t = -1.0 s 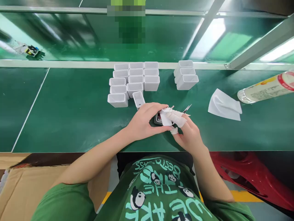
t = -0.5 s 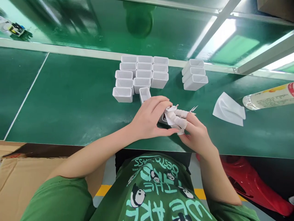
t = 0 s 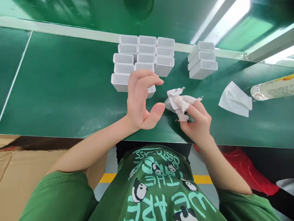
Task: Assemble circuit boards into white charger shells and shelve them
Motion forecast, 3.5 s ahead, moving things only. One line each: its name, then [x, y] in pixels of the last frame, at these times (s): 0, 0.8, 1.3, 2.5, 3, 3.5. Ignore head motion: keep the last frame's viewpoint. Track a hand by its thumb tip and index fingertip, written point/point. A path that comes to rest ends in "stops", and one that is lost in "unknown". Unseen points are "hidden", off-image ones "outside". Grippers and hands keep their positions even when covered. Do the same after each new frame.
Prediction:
white charger with plug cap: [174, 102] [179, 101] [197, 111] outside stops
white charger shell: [151, 91] [151, 91] [151, 91] [170, 84] [177, 81] [184, 78]
left hand: [163, 105]/[165, 87] [170, 110]/[181, 91] [184, 133]/[200, 95] [166, 102]/[176, 98] [161, 119]/[165, 114] [183, 125]/[186, 116]
right hand: [181, 113]/[175, 103] [190, 114]/[187, 104] [203, 110]/[187, 96] [254, 2]/outside [184, 82]/[167, 81] [181, 85]/[163, 90]

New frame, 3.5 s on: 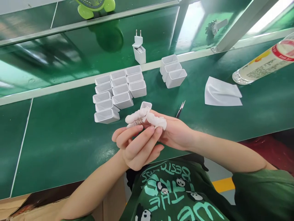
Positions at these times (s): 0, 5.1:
left hand: [162, 148]/[163, 138] [136, 133]/[134, 122]
right hand: [145, 115]/[131, 123] [152, 114]/[136, 115]

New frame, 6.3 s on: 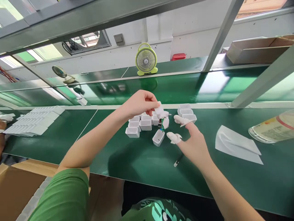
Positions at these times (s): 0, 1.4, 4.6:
white charger shell: [158, 138] [159, 138] [141, 143]
circuit board with white plug cap: [163, 117] [173, 136] [156, 140]
left hand: [160, 106]/[155, 109] [165, 147]/[157, 126] [159, 158]/[147, 133]
right hand: [169, 133]/[175, 118] [182, 138]/[179, 131] [163, 156]/[163, 134]

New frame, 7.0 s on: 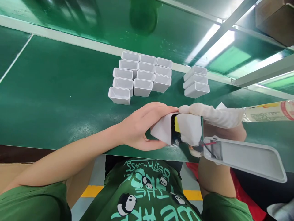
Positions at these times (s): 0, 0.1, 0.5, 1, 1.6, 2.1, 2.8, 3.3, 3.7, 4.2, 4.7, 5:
white charger shell: [163, 129] [163, 129] [163, 128] [161, 126] [166, 145] [170, 125] [174, 125] [172, 123] [171, 123] [174, 126] [164, 122] [168, 127]
circuit board with white plug cap: hidden hidden hidden [182, 128] [175, 154] [165, 122] [170, 120] [167, 119] [167, 115] [169, 119] stops
left hand: [168, 140]/[182, 114] [168, 141]/[183, 114] [169, 141]/[183, 114] [167, 142]/[178, 110] [157, 157]/[191, 122] [164, 135]/[180, 105] [167, 124]/[174, 116] [163, 119]/[172, 116] [159, 116]/[169, 117] [165, 132]/[168, 129] [171, 138]/[177, 111] [163, 128]/[173, 102]

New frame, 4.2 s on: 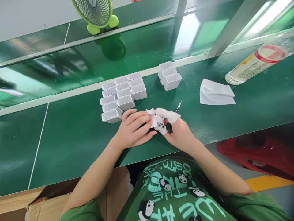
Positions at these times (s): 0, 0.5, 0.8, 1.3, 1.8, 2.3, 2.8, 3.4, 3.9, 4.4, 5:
white charger shell: [158, 122] [144, 124] [146, 127] [142, 129] [141, 128] [137, 134] [150, 135] [146, 124] [156, 121] stops
circuit board with white plug cap: [153, 118] [144, 120] [140, 123] [136, 126] [139, 123] [130, 121] [134, 117] [143, 121] [148, 121] [154, 129] [155, 129]
metal tweezers: [177, 109] [177, 109] [177, 109] [177, 109] [177, 109] [177, 109] [177, 109] [177, 109] [177, 109] [182, 119] [182, 127]
left hand: [154, 130]/[153, 126] [158, 133]/[151, 110] [139, 129]/[137, 107] [158, 130]/[156, 114] [124, 119]/[127, 107] [137, 132]/[136, 109] [147, 144]/[144, 118] [158, 132]/[150, 107] [155, 129]/[153, 111] [160, 134]/[149, 127] [160, 134]/[149, 130]
right hand: [161, 126]/[156, 113] [162, 128]/[150, 120] [164, 128]/[152, 122] [161, 129]/[152, 120] [158, 128]/[154, 124] [161, 127]/[156, 112] [163, 125]/[152, 116] [162, 127]/[153, 116] [183, 120]/[172, 107] [189, 118]/[175, 117] [180, 131]/[179, 127]

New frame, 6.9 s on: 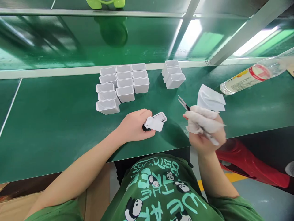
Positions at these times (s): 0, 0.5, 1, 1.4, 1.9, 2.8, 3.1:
white charger shell: [160, 118] [159, 119] [177, 28] [173, 36] stops
circuit board with white plug cap: [155, 124] [153, 120] [182, 10] [173, 19] stops
metal tweezers: [195, 118] [170, 120] stops
left hand: [151, 128]/[150, 123] [154, 131]/[152, 108] [134, 106]/[137, 101] [132, 104]/[134, 100] [135, 104]/[136, 102] [137, 106]/[139, 104] [138, 108]/[141, 105]
right hand: [187, 122]/[184, 116] [167, 127]/[163, 111] [175, 46]/[179, 39] [191, 39]/[193, 31] [196, 107]/[196, 94] [243, 78]/[271, 63] [238, 86]/[255, 69]

